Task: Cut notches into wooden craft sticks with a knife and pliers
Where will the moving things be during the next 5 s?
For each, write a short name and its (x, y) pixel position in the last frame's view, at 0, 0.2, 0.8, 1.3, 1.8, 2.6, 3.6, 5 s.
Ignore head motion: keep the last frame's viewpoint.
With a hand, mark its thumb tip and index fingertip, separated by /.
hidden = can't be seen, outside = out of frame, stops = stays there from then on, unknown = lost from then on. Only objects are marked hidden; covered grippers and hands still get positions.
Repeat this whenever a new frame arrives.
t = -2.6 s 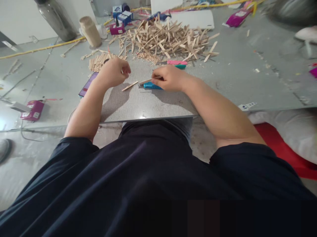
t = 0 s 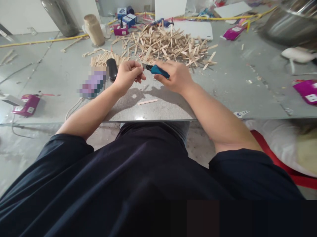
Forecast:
blue utility knife: (159, 71) (160, 70) (159, 71) (162, 70) (163, 68) (167, 64) (158, 72) (162, 70)
notched wooden craft stick: (142, 67) (142, 66) (142, 66) (143, 66) (144, 65) (148, 60) (143, 68) (143, 68)
left hand: (143, 68)/(139, 71) (142, 69)/(139, 71) (141, 69)/(138, 70) (142, 70)/(139, 71) (141, 71)/(139, 71) (139, 64)/(135, 65) (142, 72)/(138, 69) (142, 75)/(139, 72)
right hand: (152, 76)/(151, 65) (154, 75)/(153, 63) (152, 77)/(151, 66) (155, 74)/(154, 64) (156, 74)/(156, 61) (157, 68)/(157, 58) (151, 77)/(152, 65) (154, 74)/(154, 67)

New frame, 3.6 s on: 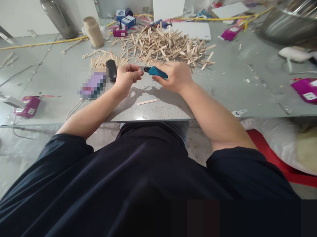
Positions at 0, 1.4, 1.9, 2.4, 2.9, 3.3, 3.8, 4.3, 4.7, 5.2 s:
blue utility knife: (158, 72) (161, 71) (163, 67) (159, 72) (165, 68) (160, 72) (159, 74) (166, 63) (159, 72) (160, 69)
notched wooden craft stick: (142, 68) (143, 69) (144, 68) (144, 69) (144, 68) (144, 70) (143, 70) (145, 61) (141, 64) (142, 64)
left hand: (141, 72)/(138, 69) (141, 75)/(138, 73) (141, 75)/(138, 72) (141, 75)/(140, 74) (140, 75)/(138, 73) (141, 76)/(138, 73) (141, 75)/(139, 74) (140, 68)/(138, 72) (141, 68)/(139, 74) (139, 69)/(144, 74)
right hand: (150, 77)/(152, 66) (153, 74)/(153, 67) (154, 73)/(155, 65) (152, 77)/(152, 68) (155, 73)/(156, 65) (152, 77)/(152, 68) (151, 79)/(151, 71) (157, 66)/(159, 61) (150, 75)/(152, 71) (152, 72)/(153, 69)

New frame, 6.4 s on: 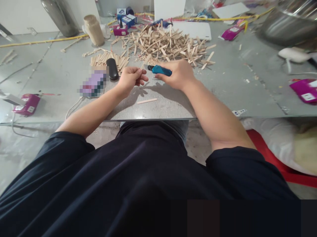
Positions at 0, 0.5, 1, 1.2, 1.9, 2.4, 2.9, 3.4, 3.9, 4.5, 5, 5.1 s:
blue utility knife: (161, 70) (163, 68) (166, 65) (166, 66) (165, 66) (161, 69) (160, 71) (167, 63) (161, 68) (160, 71) stops
notched wooden craft stick: (143, 66) (141, 64) (142, 64) (142, 64) (141, 63) (142, 62) (142, 64) (148, 72) (149, 72) (140, 66) (146, 67) (146, 67)
left hand: (142, 69)/(144, 74) (138, 71)/(134, 76) (140, 61)/(133, 76) (141, 57)/(133, 76) (138, 63)/(132, 75) (139, 66)/(137, 75) (141, 69)/(144, 73) (142, 73)/(146, 78) (143, 67)/(144, 75) (146, 72)/(145, 76) (147, 74)/(147, 78) (148, 75)/(147, 79)
right hand: (152, 75)/(154, 70) (155, 72)/(156, 67) (157, 70)/(158, 68) (156, 69)/(157, 67) (155, 70)/(156, 66) (152, 74)/(154, 69) (150, 76)/(151, 73) (153, 69)/(159, 68) (148, 76)/(161, 78) (151, 76)/(159, 77) (159, 78)/(164, 77) (157, 78)/(164, 76)

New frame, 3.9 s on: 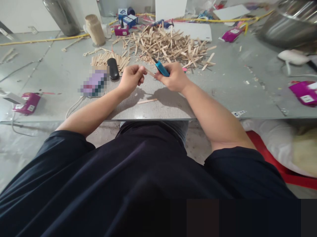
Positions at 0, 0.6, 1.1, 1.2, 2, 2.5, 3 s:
blue utility knife: (162, 68) (161, 71) (162, 72) (163, 71) (175, 60) (160, 75) (162, 75)
notched wooden craft stick: (150, 72) (140, 66) (147, 67) (147, 67) (150, 70) (147, 72) (147, 71)
left hand: (144, 67)/(144, 75) (147, 72)/(146, 76) (147, 74)/(147, 78) (148, 75)/(147, 79) (144, 80)/(145, 82) stops
right hand: (148, 76)/(162, 78) (152, 77)/(159, 78) (159, 78)/(165, 77) (158, 78)/(165, 77) (168, 69)/(177, 68) (160, 82)/(162, 81) (161, 81)/(163, 81)

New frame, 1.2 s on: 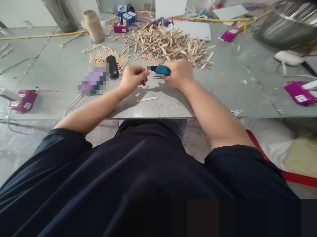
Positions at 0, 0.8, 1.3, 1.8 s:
blue utility knife: (162, 70) (175, 59) (160, 74) (161, 73)
left hand: (148, 73)/(147, 77) (144, 78)/(145, 80) stops
right hand: (157, 77)/(164, 75) (168, 68)/(176, 67) (160, 81)/(162, 79) (160, 80)/(163, 79)

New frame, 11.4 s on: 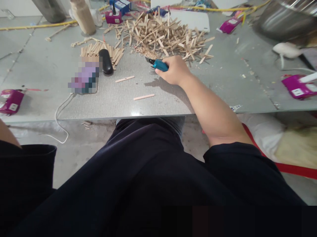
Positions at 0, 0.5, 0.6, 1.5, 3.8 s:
blue utility knife: (160, 65) (160, 66) (161, 65) (159, 66) (184, 103)
wooden craft stick: (144, 97) (144, 97) (144, 97) (144, 97) (147, 109)
right hand: (155, 72)/(163, 72) (153, 73)/(162, 73) (152, 73)/(162, 73) (152, 72)/(162, 72) (159, 99)/(158, 91)

